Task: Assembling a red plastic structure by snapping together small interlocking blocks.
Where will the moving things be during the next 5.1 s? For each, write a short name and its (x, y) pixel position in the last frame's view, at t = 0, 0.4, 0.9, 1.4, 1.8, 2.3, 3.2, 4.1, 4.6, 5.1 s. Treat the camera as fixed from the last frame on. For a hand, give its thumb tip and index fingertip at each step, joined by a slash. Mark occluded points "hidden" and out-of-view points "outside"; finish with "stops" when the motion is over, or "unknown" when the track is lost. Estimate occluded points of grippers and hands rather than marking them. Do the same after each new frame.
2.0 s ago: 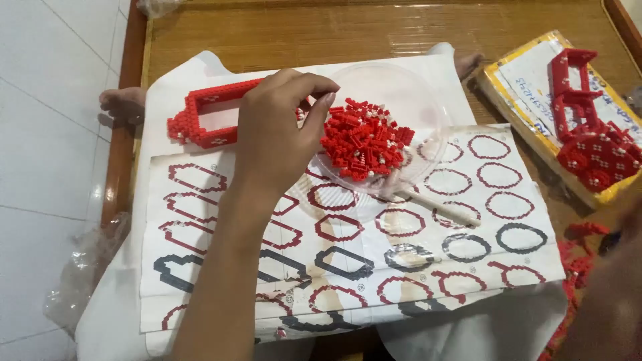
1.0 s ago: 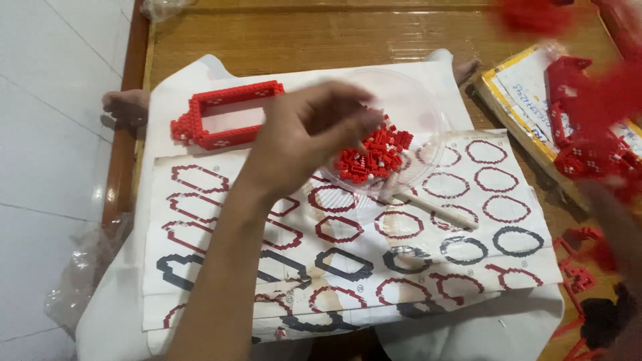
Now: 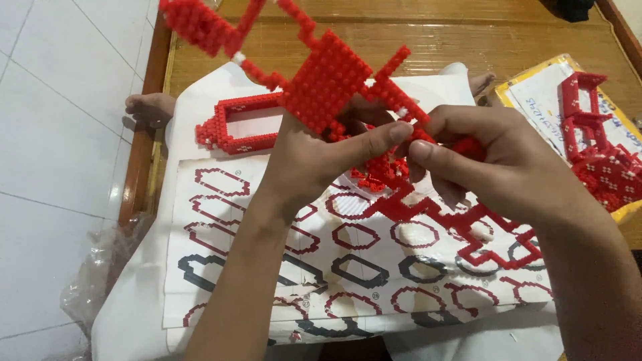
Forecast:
red block structure with flat plate and branching arms: (327, 84) (330, 89) (321, 77) (285, 73) (291, 78) (302, 69) (313, 59) (281, 52) (269, 51) (285, 64)
left hand: (403, 127)/(398, 112) (405, 126)/(405, 116) (389, 112)/(387, 106) (359, 77)/(358, 72) (369, 82)/(368, 76) (383, 92)/(380, 82) (386, 100)/(387, 100) (359, 86)/(364, 81) (342, 81)/(342, 90) (352, 82)/(358, 82)
right hand: (411, 150)/(416, 177) (416, 145)/(422, 183) (433, 161)/(419, 189) (404, 159)/(427, 133) (372, 143)/(386, 151) (382, 140)/(392, 144) (388, 135)/(396, 134) (377, 97)/(384, 119) (367, 94)/(375, 118) (370, 97)/(387, 117)

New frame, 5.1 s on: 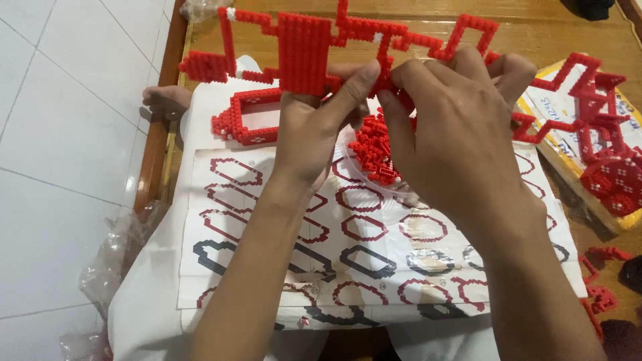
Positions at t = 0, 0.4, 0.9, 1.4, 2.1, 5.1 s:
red block structure with flat plate and branching arms: (305, 54) (302, 60) (288, 55) (287, 63) (281, 59) (382, 102)
left hand: (372, 72)/(377, 73) (376, 79)/(373, 87) (369, 75)/(363, 76) (367, 77)/(361, 75) (365, 74)/(359, 77) (421, 161)/(400, 136)
right hand: (388, 89)/(404, 109) (393, 89)/(404, 115) (384, 82)/(388, 95) (387, 83)/(388, 94) (380, 87)/(384, 108) unknown

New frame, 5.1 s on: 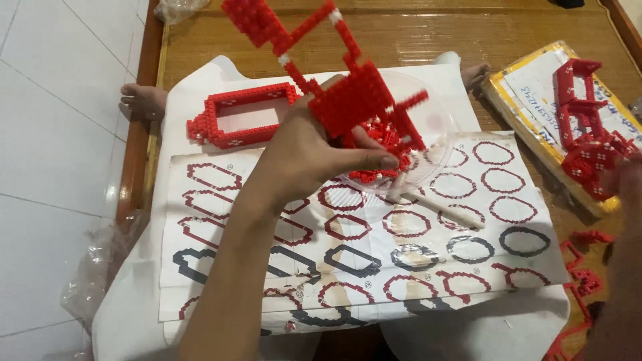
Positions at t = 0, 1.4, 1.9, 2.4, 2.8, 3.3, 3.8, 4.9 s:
red block structure with flat plate and branching arms: (349, 100) (375, 162) (376, 158) (354, 189) (319, 212) stops
small red and white block strip: hidden (420, 99) (411, 107) (420, 115) (384, 101) (376, 92) stops
left hand: (392, 158)/(370, 134) (375, 126)/(383, 128) (366, 144)/(365, 139) (351, 174)/(351, 183) (344, 174)/(333, 168) (373, 98)/(368, 90) (373, 99)/(378, 92) (369, 95)/(369, 88)

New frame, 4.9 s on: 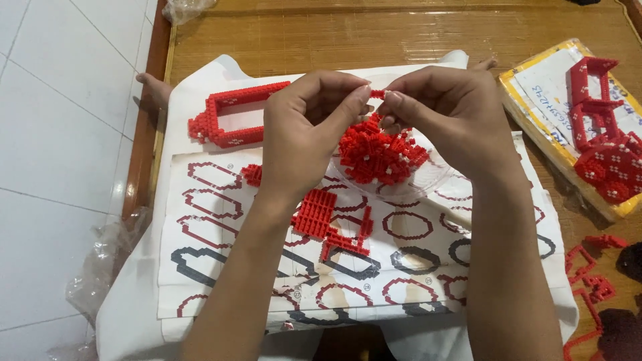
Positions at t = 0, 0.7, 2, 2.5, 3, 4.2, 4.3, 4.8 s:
red block structure with flat plate and branching arms: (316, 213) (316, 213) (316, 213) (310, 222) (338, 142) (312, 211) stops
branched red block segment: (349, 240) (349, 240) (349, 240) (346, 245) (412, 116) (337, 89) (328, 89) (347, 95)
left hand: (367, 95)/(368, 88) (365, 97)/(368, 92) (318, 234)/(341, 168) (317, 259)/(330, 200) (352, 156)/(331, 91) (347, 93)/(350, 81) (357, 100)/(354, 84) (369, 115)/(364, 106)
right hand: (386, 103)/(382, 96) (382, 114)/(380, 96) (399, 83)/(393, 83) (403, 82)/(395, 83) (374, 149)/(371, 140) (379, 102)/(377, 91) (376, 100)/(369, 88) (381, 98)/(374, 94)

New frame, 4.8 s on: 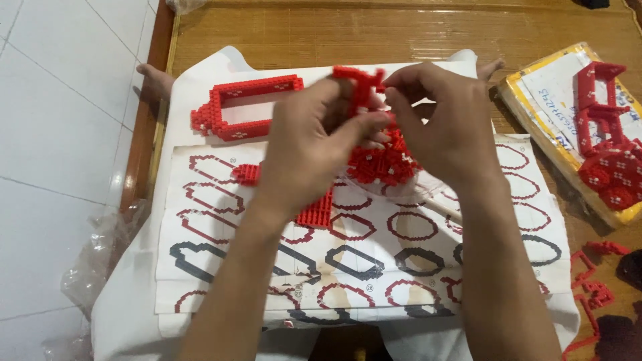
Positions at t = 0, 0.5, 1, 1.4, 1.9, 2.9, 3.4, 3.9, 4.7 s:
branched red block segment: (361, 88) (341, 76) (348, 100) (353, 111) (355, 111) (357, 112) (355, 115) (356, 109) (370, 104)
left hand: (380, 111)/(375, 101) (368, 84)/(367, 94) (377, 97)/(377, 105) (379, 112)/(377, 107) (378, 113)/(378, 103) (384, 115)/(383, 105) (392, 120)/(396, 106) (381, 126)/(365, 100) (377, 104)/(383, 94)
right hand: (391, 95)/(384, 90) (382, 110)/(381, 96) (389, 101)/(386, 94) (386, 101)/(380, 87) (386, 103)/(383, 92) (390, 102)/(386, 89) (396, 99)/(392, 89) (389, 106)/(387, 109) (383, 104)/(377, 104)

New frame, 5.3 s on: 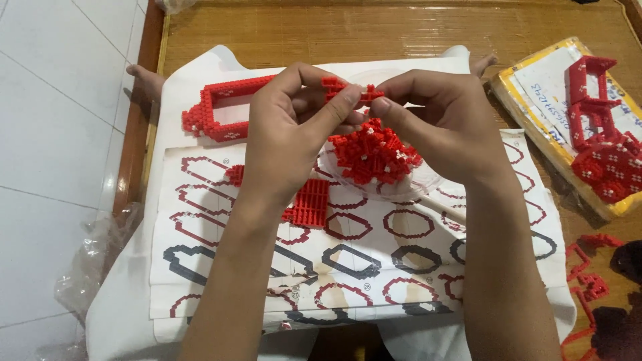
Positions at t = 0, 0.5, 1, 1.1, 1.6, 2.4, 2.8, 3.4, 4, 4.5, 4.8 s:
branched red block segment: (349, 91) (348, 91) (345, 88) (347, 85) (352, 86) (354, 92) (352, 92) (362, 99) (358, 106) (356, 117) (363, 108)
left hand: (357, 90)/(346, 95) (360, 90)/(355, 92) (352, 86)/(351, 87) (354, 85)/(353, 89) (357, 87)/(361, 90) (365, 96)/(365, 96) (364, 97)/(367, 94) (367, 101)/(360, 93) (357, 103)/(363, 103) (364, 117)/(365, 114) (363, 107)/(367, 104)
right hand: (377, 103)/(372, 106) (380, 104)/(375, 119) (375, 95)/(373, 105) (378, 94)/(375, 105) (385, 96)/(380, 94) (380, 88)/(379, 86) (379, 93)/(378, 81) (378, 106)/(365, 97) (370, 118)/(363, 107) (371, 131)/(367, 117) (384, 120)/(365, 105)

